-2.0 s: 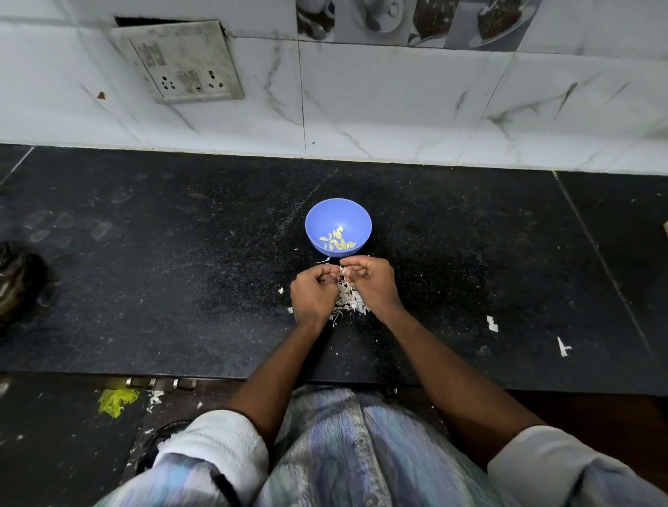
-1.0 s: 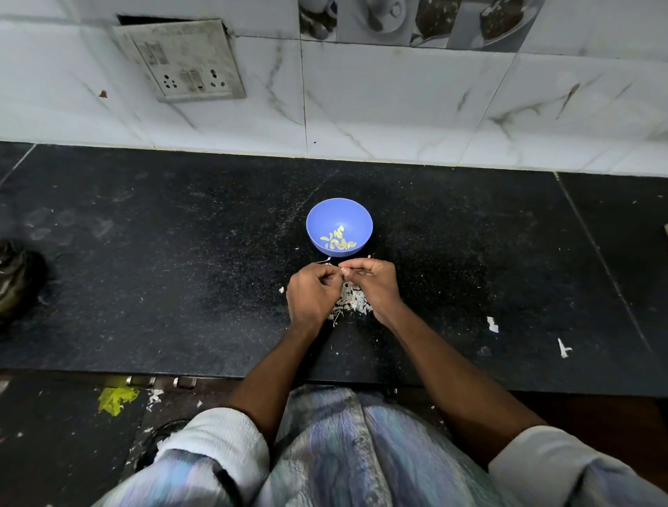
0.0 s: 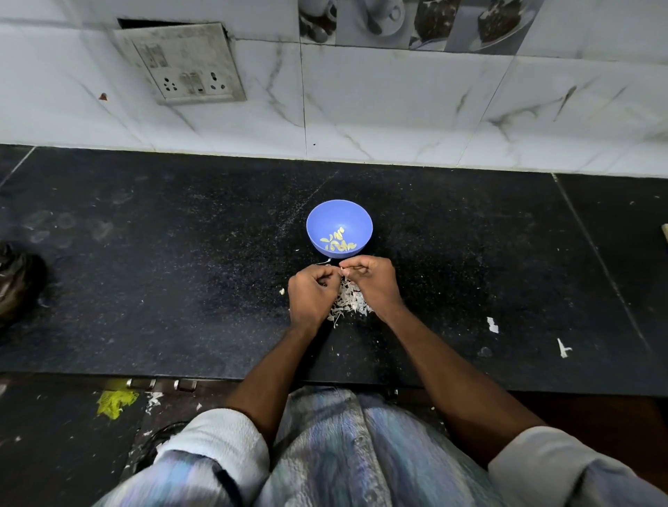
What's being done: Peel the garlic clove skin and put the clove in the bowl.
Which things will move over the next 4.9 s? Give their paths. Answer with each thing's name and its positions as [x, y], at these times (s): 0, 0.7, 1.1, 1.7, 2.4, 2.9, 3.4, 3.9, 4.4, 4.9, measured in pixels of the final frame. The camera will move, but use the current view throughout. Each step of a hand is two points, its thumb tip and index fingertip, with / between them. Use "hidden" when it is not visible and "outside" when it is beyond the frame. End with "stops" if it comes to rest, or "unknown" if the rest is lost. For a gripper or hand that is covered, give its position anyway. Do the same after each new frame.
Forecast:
left hand: [337, 275]/[340, 276] [338, 277]/[339, 287] [339, 273]/[342, 272] [335, 274]/[339, 273] [339, 273]/[344, 262] [341, 275]/[343, 271] [339, 274]/[342, 271] [343, 278]/[344, 273] [335, 276]/[339, 275] [327, 272]/[330, 274]

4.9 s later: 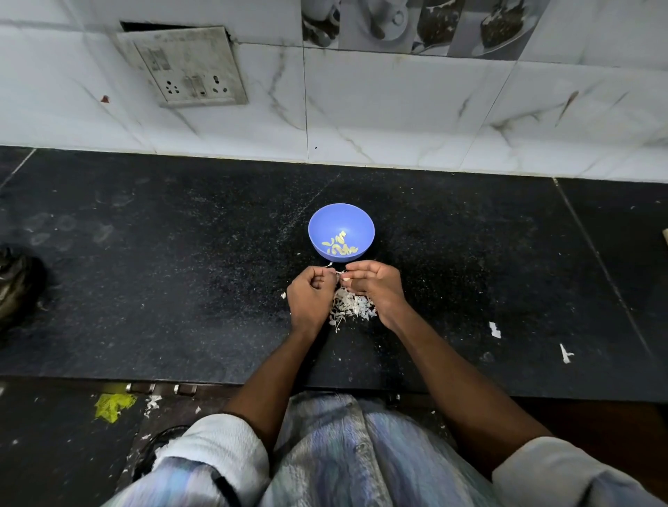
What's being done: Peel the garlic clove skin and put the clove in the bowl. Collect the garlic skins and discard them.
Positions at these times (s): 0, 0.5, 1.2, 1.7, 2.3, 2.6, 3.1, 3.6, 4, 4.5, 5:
small garlic clove: [342, 276] [351, 277] [349, 275] [340, 242] hidden hidden hidden hidden hidden hidden hidden
pile of white garlic skins: [352, 304] [352, 304] [352, 304] [352, 304] [338, 291] [337, 292] [343, 299] [346, 315] [343, 316] [316, 312] [313, 314]
left hand: [329, 276]/[332, 278] [337, 284]/[340, 275] [350, 291]/[331, 295] [327, 280]/[337, 271] [319, 292]/[309, 271] [316, 278]/[304, 260] [335, 296]/[341, 281] [339, 306]/[343, 285] [333, 295]/[332, 281] [293, 292]/[300, 280] [271, 306]/[293, 289]
right hand: [345, 287]/[347, 270] [354, 276]/[351, 280] [350, 278]/[348, 273] [346, 247]/[340, 245] [359, 282]/[367, 266] [353, 278]/[362, 260] [345, 293]/[341, 277] [348, 306]/[344, 287] [335, 338]/[356, 291] [312, 318]/[313, 293] [317, 284]/[331, 301]

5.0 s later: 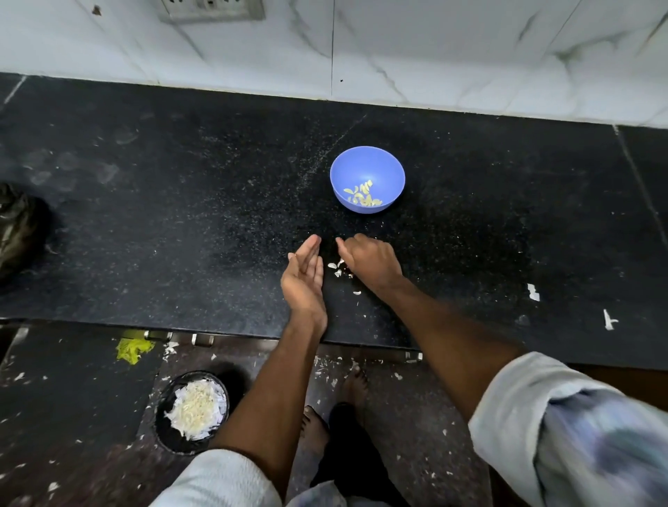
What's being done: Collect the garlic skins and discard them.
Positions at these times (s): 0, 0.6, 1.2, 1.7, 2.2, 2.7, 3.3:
pile of white garlic skins: [341, 267] [325, 260] [323, 258] [315, 264] [305, 273] [291, 302] [312, 373]
left hand: [293, 258]/[316, 241] [317, 243]/[332, 222] [320, 241]/[332, 217] [304, 252]/[315, 232] [295, 259]/[304, 238] [276, 289]/[282, 267] [287, 368]/[279, 347]
right hand: [343, 236]/[356, 255] [338, 235]/[321, 245] [338, 238]/[319, 215] [362, 260]/[358, 249] [338, 279]/[334, 253] [330, 285]/[310, 269] [330, 285]/[309, 278]

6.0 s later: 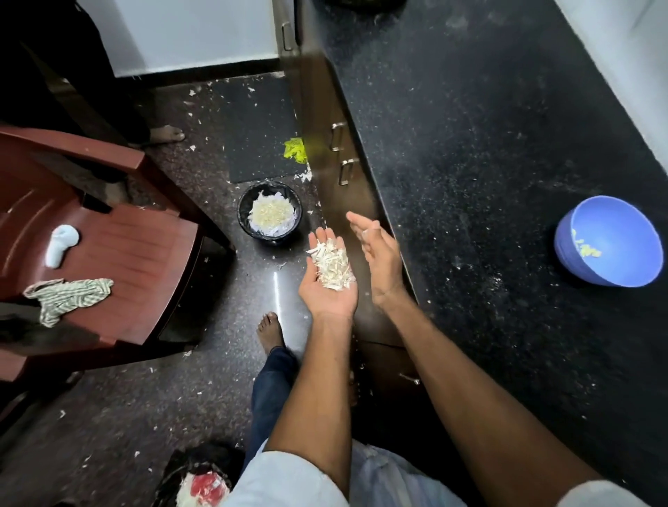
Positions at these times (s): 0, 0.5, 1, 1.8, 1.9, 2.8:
pile of white garlic skins: hidden hidden [252, 199] [269, 207] stops
right hand: [371, 223]/[351, 221] [282, 190]/[271, 183] [268, 184]/[265, 191] [278, 191]/[276, 192] [278, 197]/[273, 190] [297, 178]/[297, 184]

